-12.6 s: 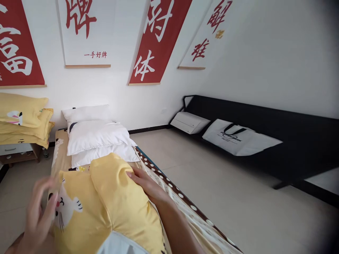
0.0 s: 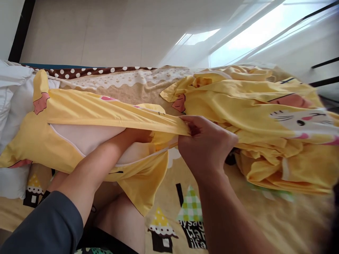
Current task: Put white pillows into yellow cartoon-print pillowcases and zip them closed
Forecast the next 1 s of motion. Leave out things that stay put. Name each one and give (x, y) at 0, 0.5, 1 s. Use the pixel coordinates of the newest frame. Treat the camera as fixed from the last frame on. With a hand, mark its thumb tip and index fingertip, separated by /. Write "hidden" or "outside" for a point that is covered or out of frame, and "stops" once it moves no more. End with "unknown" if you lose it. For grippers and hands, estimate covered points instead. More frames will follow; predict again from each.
yellow rabbit-print pillowcase: (101, 131) (96, 126) (93, 122)
right hand: (182, 134)/(172, 122) (174, 125)/(171, 124) (172, 102)/(174, 105)

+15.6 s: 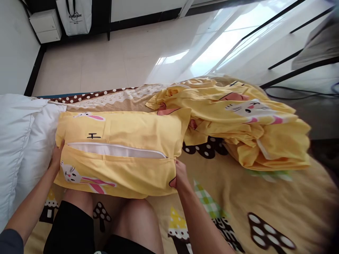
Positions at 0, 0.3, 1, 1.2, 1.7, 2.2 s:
yellow rabbit-print pillowcase: (119, 145) (124, 145) (121, 134) (121, 128) (119, 132) (117, 131)
white pillow: (117, 150) (121, 151) (118, 145) (118, 141) (115, 140) (114, 136)
left hand: (60, 139)/(62, 144) (55, 133)/(57, 139) (66, 112)/(61, 110) (90, 115)/(89, 108) (83, 121)/(79, 117) (82, 124)/(78, 117)

